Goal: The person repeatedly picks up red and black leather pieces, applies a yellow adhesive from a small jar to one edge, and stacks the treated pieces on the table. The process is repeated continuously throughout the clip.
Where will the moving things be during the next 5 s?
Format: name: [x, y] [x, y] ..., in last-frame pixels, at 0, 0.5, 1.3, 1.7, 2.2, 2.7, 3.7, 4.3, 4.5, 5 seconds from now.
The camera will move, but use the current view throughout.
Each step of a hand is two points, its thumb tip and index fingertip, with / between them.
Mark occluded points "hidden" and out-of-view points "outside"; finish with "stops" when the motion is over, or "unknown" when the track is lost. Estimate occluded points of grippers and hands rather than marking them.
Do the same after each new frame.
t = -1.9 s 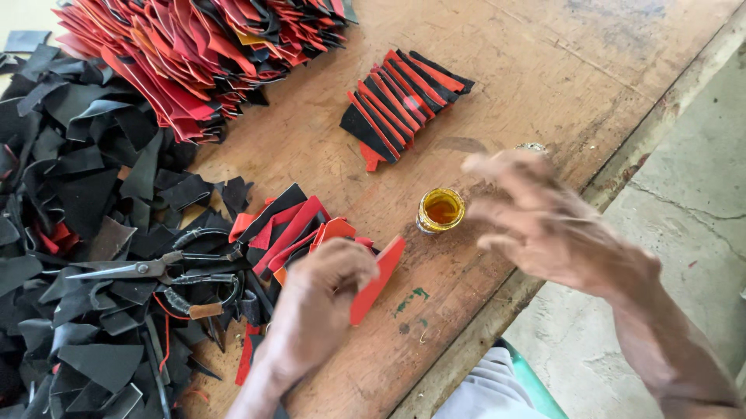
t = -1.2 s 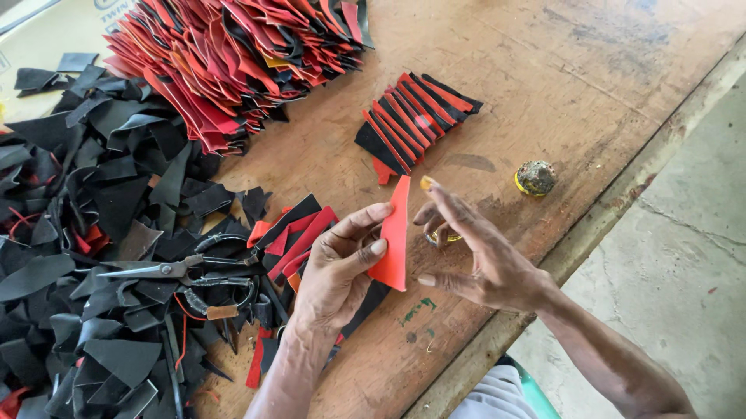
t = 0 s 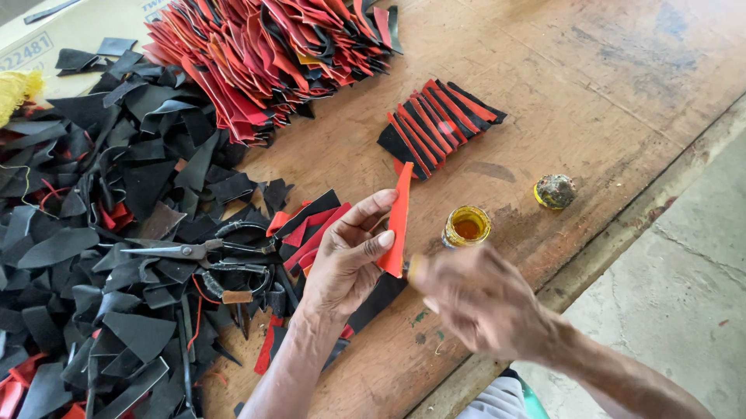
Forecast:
orange-red leather piece: [397, 225] [403, 231] [392, 182] [391, 154] [396, 153] stops
wide black leather piece: [378, 301] [378, 301] [378, 301] [378, 301] [378, 301] [376, 289] [373, 261] [405, 254] [402, 249] [380, 227]
left hand: [389, 237]/[392, 195] [396, 245]/[397, 204] [372, 214]/[389, 202] [383, 154]/[377, 142] [393, 156]/[380, 144] [410, 247]/[410, 242] [363, 280]/[368, 249] [392, 261]/[395, 220] [390, 255]/[392, 216] [371, 239]/[369, 201]
right hand: [426, 301]/[420, 260] [438, 251]/[419, 226] [509, 211]/[576, 143] [576, 224]/[675, 159] [560, 228]/[633, 164] [501, 265]/[488, 216] [537, 246]/[582, 198] [423, 300]/[434, 200] [417, 300]/[422, 208] [416, 301]/[401, 275]

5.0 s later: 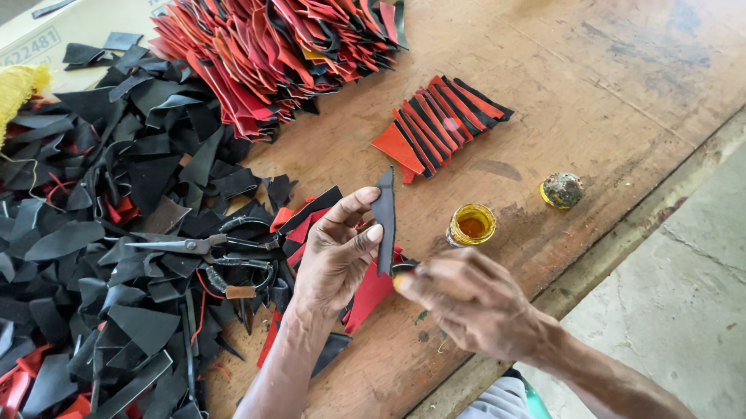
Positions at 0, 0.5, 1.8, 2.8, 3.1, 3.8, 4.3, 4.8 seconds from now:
wide black leather piece: [385, 221] [388, 227] [385, 146] [396, 152] stops
red triangular leather piece: [371, 293] [371, 293] [371, 293] [371, 293] [371, 293] [383, 286] [379, 250] [395, 252]
left hand: [376, 232]/[374, 195] [379, 241]/[380, 201] [376, 161]/[382, 139] [413, 212]/[411, 206] [365, 277]/[383, 247] [375, 289]/[380, 266] [364, 252]/[356, 231] [385, 263]/[386, 222]
right hand: [420, 295]/[405, 269] [432, 261]/[398, 236] [555, 216]/[617, 152] [513, 264]/[499, 217] [484, 264]/[475, 225] [531, 233]/[552, 182] [444, 308]/[449, 232] [415, 309]/[417, 214]

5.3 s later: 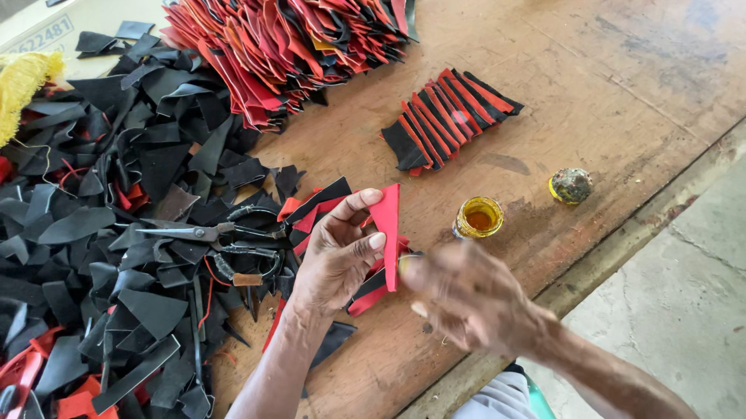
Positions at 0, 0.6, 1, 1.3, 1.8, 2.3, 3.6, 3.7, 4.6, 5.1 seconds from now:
red triangular leather piece: [387, 227] [396, 247] [395, 212] [378, 160] [400, 144] [408, 150] stops
tapered black leather piece: [371, 285] [371, 285] [371, 285] [371, 285] [371, 285] [371, 285] [393, 239] [398, 248] [391, 233] [391, 235]
left hand: [381, 239]/[377, 198] [385, 257]/[388, 210] [380, 247]/[388, 230] [368, 175]/[379, 163] [398, 154]/[395, 145] [401, 164]/[400, 148] [390, 244]/[390, 211] [394, 252]/[396, 219] [387, 248]/[386, 205] [386, 248]/[383, 206]
right hand: [416, 307]/[403, 267] [434, 260]/[421, 224] [490, 219]/[519, 158] [563, 218]/[631, 166] [621, 219]/[705, 162] [563, 244]/[585, 183] [524, 268]/[561, 211] [458, 300]/[467, 226] [425, 324]/[397, 298] [431, 326]/[391, 311]

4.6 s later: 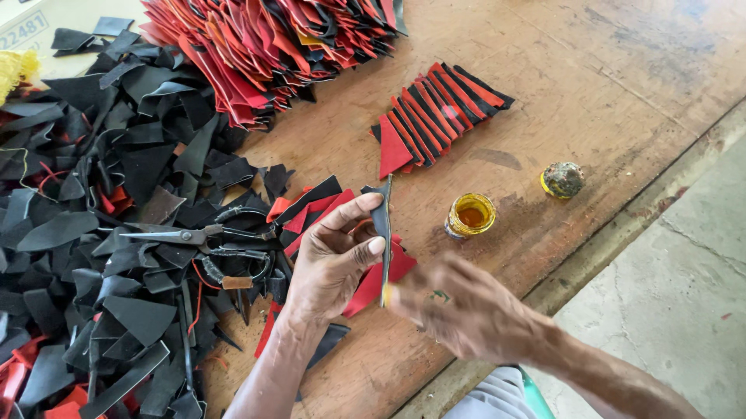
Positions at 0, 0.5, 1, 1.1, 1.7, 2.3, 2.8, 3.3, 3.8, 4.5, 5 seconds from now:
tapered black leather piece: [382, 230] [383, 233] [405, 268] [396, 247] [378, 149] [394, 150] stops
long red leather piece: [372, 283] [372, 283] [372, 283] [372, 283] [372, 283] [372, 283] [407, 266] [400, 259] [382, 252] [382, 243] [371, 228]
left hand: [378, 247]/[376, 203] [378, 247]/[374, 204] [405, 284]/[404, 226] [395, 269]/[392, 219] [385, 153]/[382, 138] [396, 159]/[392, 139] [395, 267]/[405, 241] [386, 276]/[403, 256] [375, 246]/[370, 214] [373, 259]/[372, 204] [363, 243]/[356, 192]
right hand: [418, 323]/[390, 298] [424, 324]/[384, 311] [455, 230]/[455, 172] [479, 219]/[501, 151] [568, 211]/[639, 153] [511, 251]/[511, 193] [487, 253]/[475, 226] [486, 257]/[471, 217] [523, 258]/[592, 184] [410, 317]/[399, 236] [404, 327]/[393, 271]

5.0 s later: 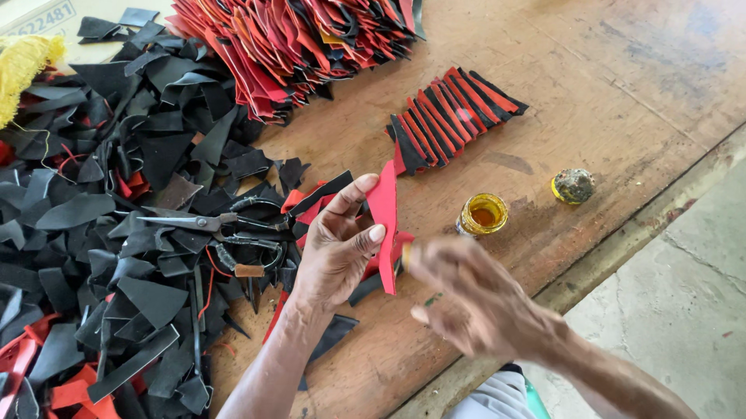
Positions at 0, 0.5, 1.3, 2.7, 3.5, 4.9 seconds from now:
long red leather piece: [385, 221] [391, 222] [406, 250] [393, 132] [410, 156] [400, 158]
narrow black leather strip: [366, 287] [366, 287] [366, 287] [366, 287] [366, 287] [407, 269]
left hand: [379, 231]/[373, 182] [383, 238]/[381, 186] [397, 267]/[403, 206] [391, 156]/[397, 143] [404, 163]/[397, 141] [388, 305]/[395, 287]
right hand: [415, 317]/[408, 259] [415, 281]/[391, 263] [446, 211]/[434, 170] [539, 237]/[563, 184] [525, 243]/[550, 182] [496, 265]/[486, 222]

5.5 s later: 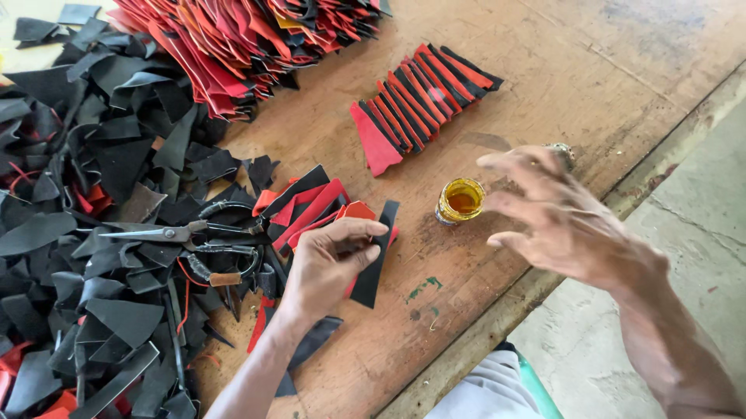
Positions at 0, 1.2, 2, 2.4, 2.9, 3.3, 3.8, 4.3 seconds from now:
narrow black leather strip: [375, 256] [390, 245] [368, 225] [367, 226] [379, 249] [390, 272] [359, 167] [373, 196]
left hand: [379, 251]/[386, 230] [377, 240]/[379, 200] [361, 224]/[358, 185] [358, 225]/[354, 185] [371, 246]/[373, 206] [383, 269]/[391, 224] [351, 184]/[347, 157] [343, 178]/[348, 168]
right hand: [490, 245]/[484, 206] [412, 298]/[400, 217] [400, 309]/[378, 270] [401, 313]/[364, 292] [424, 240]/[387, 229] [428, 210]/[423, 152] [421, 313]/[390, 293] [475, 266]/[487, 206]

